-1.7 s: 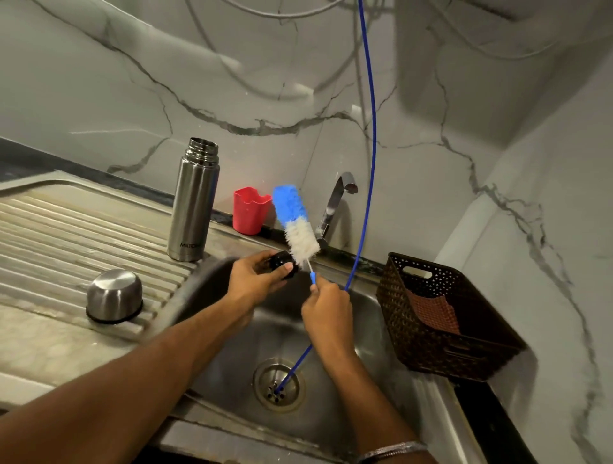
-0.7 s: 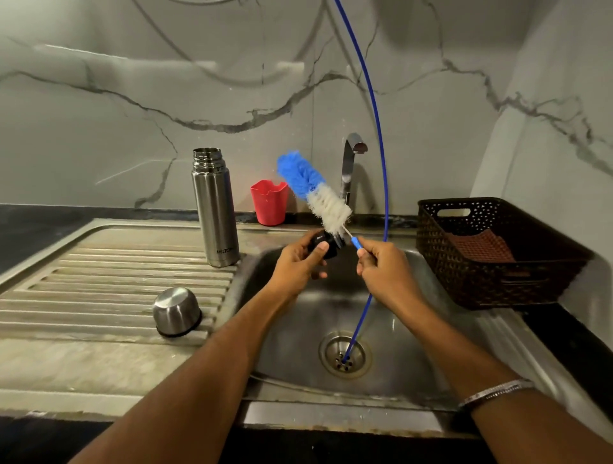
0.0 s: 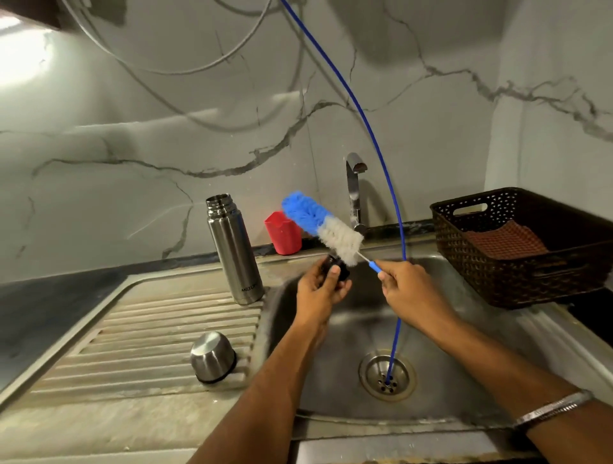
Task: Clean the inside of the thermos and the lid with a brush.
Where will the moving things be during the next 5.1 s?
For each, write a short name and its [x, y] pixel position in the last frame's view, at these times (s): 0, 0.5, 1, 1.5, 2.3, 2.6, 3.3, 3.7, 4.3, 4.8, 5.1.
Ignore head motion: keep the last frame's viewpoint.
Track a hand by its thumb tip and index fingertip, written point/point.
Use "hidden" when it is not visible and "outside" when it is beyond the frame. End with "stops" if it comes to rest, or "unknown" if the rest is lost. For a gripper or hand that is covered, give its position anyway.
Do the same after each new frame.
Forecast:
blue and white bottle brush: [340, 238] [340, 237] [343, 240] [336, 240] [336, 246] [337, 257] [334, 252] [346, 246] [346, 259] [347, 243] [356, 238]
black thermos stopper: [335, 269] [335, 266] [337, 268] [334, 268] [315, 263] [305, 264] [322, 268] [325, 258] [323, 273] [331, 263] [340, 266]
left hand: [336, 268]/[333, 259] [335, 264]/[339, 258] [334, 266]/[336, 260] [335, 267]/[335, 260] [315, 264]/[310, 255] [309, 265]/[303, 255] [320, 266]/[318, 262] [321, 262]/[325, 257] [322, 271]/[320, 257] [333, 267]/[328, 258] [343, 273]/[332, 256]
right hand: [381, 269]/[372, 256] [380, 270]/[368, 261] [384, 271]/[372, 265] [381, 270]/[371, 256] [377, 277]/[367, 274] [377, 282]/[369, 267] [379, 279]/[370, 268] [377, 283]/[361, 283] [394, 283]/[380, 280] [386, 278]/[373, 274] [387, 274]/[374, 275]

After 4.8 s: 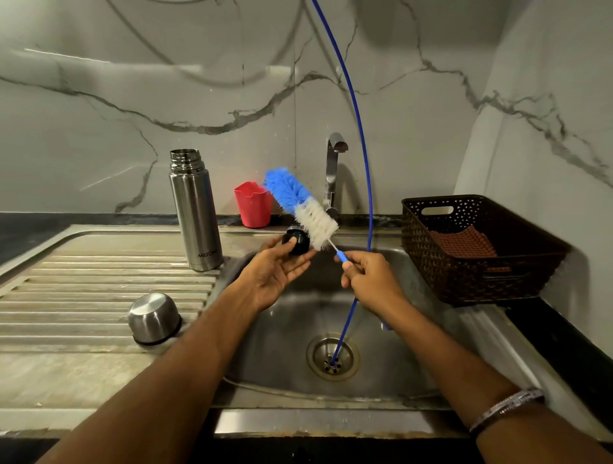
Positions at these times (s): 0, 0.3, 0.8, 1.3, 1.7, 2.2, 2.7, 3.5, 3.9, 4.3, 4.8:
blue and white bottle brush: [316, 222] [326, 219] [310, 222] [313, 215] [325, 226] [335, 230] [322, 245] [327, 240] [333, 244] [320, 245] [325, 240]
left hand: [298, 244]/[295, 236] [307, 252]/[299, 234] [304, 245]/[296, 239] [301, 238]/[304, 235] [298, 241]/[292, 236] [296, 242]/[296, 237] [286, 248]/[292, 245] [292, 255]/[304, 253] [286, 252]/[290, 241] [288, 254]/[294, 244] [294, 252]/[307, 248]
right hand: [348, 262]/[337, 257] [350, 259]/[338, 258] [345, 259]/[335, 247] [347, 254]/[335, 244] [343, 249]/[340, 267] [348, 255]/[343, 258] [337, 259]/[338, 224] [340, 259]/[348, 225] [343, 259]/[341, 242] [336, 261]/[338, 234] [344, 256]/[345, 229]

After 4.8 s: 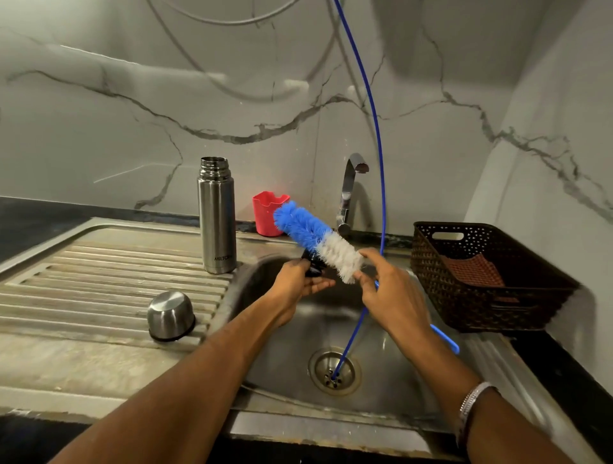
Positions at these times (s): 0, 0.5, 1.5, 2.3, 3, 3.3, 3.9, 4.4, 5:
blue and white bottle brush: [340, 255] [333, 269] [340, 261] [340, 262] [333, 251] [319, 257] [336, 250] [348, 267] [340, 256]
black thermos stopper: [313, 262] [301, 268] [304, 255] [306, 246] [305, 252] [300, 265] [307, 250] [325, 255] [316, 265]
left hand: [308, 263]/[320, 261] [297, 261]/[303, 259] [300, 256]/[306, 242] [298, 251]/[306, 242] [301, 253]/[310, 249] [305, 257]/[309, 251] [304, 250]/[314, 242] [314, 262]/[314, 238] [333, 273]/[316, 258]
right hand: [357, 272]/[360, 246] [351, 285]/[350, 259] [348, 280]/[353, 260] [346, 280]/[344, 265] [352, 271]/[350, 253] [342, 271]/[337, 251] [344, 271]/[343, 259] [352, 281]/[344, 282] [351, 293]/[344, 262]

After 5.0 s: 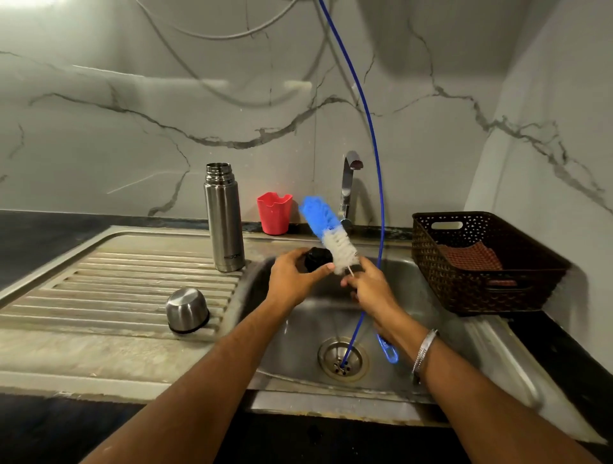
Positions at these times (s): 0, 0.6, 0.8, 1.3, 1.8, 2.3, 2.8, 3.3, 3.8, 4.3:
blue and white bottle brush: [340, 249] [328, 272] [325, 275] [329, 262] [343, 266] [352, 272] [350, 290] [341, 274] [336, 276] [334, 265]
black thermos stopper: [318, 259] [230, 274] [221, 273] stops
steel thermos cup lid: [187, 310] [187, 310] [187, 310] [207, 316] [288, 252] [288, 253] [289, 258] [284, 253] [280, 256] [275, 250]
left hand: [333, 265]/[318, 253] [234, 277]/[216, 275] [231, 277]/[210, 271] [215, 304]/[210, 296] [286, 234]/[285, 243] [283, 236]/[284, 245] [285, 237]/[291, 236] [280, 230]/[285, 243] [274, 231]/[278, 247] [266, 225]/[272, 240]
right hand: [352, 283]/[344, 255] [344, 298]/[343, 277] [343, 301]/[340, 284] [352, 297]/[343, 276] [367, 283]/[362, 282] [378, 295]/[368, 289] [379, 308]/[367, 308] [369, 293]/[371, 292] [366, 296]/[363, 291] [367, 282]/[365, 278]

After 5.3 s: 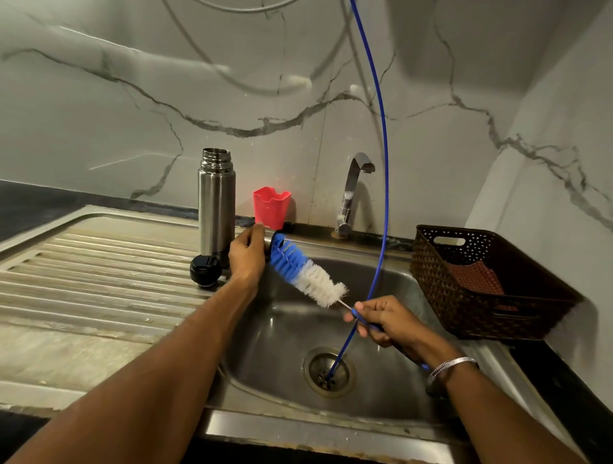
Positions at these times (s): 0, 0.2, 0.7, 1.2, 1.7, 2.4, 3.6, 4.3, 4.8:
blue and white bottle brush: [319, 285] [324, 285] [322, 287] [328, 286] [325, 286] [324, 287] [325, 284] [332, 280] [325, 287]
steel thermos cup lid: [267, 245] [271, 242] [269, 247] [272, 257] [276, 243] [274, 248] [265, 258] [273, 256] [269, 243]
left hand: [259, 225]/[266, 242] [267, 225]/[271, 233] [262, 228]/[270, 240] [268, 233]/[269, 241] [271, 223]/[272, 231] [270, 227]/[273, 236] [265, 230]/[262, 251] [272, 230]/[276, 250] [262, 226]/[269, 240]
right hand: [356, 304]/[347, 320] [356, 309]/[351, 310] [357, 301]/[348, 316] [358, 314]/[360, 305] [356, 308]/[347, 316] [356, 307]/[346, 313] [353, 303]/[353, 296] [360, 296]/[358, 295] [350, 307]/[349, 321]

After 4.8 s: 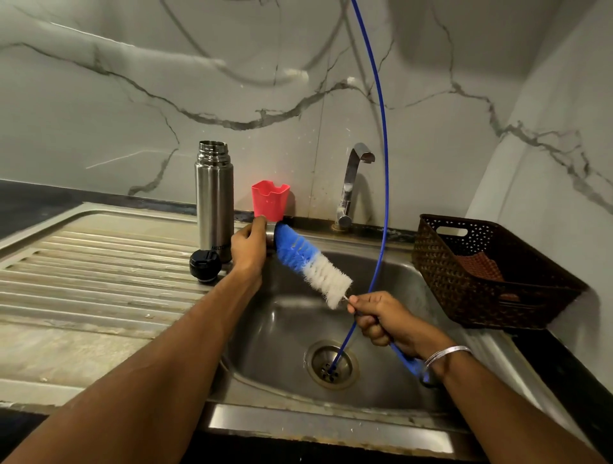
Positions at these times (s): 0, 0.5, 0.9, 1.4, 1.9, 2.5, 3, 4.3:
blue and white bottle brush: [327, 279] [344, 268] [342, 259] [344, 251] [337, 254] [343, 253] [341, 249] [340, 248]
steel thermos cup lid: [269, 236] [279, 223] [296, 246] [320, 252] [307, 245] stops
left hand: [261, 219]/[269, 233] [286, 223]/[265, 202] [306, 245]/[298, 251] [323, 249]/[330, 257] [314, 246]/[322, 242] [293, 241]/[306, 243] [302, 242]/[309, 243] [292, 242]/[303, 238]
right hand: [352, 298]/[351, 312] [362, 290]/[354, 298] [361, 280]/[357, 262] [360, 271]/[355, 252] [352, 274]/[345, 256] [357, 273]/[349, 257] [356, 270]/[351, 251] [354, 270]/[346, 254]

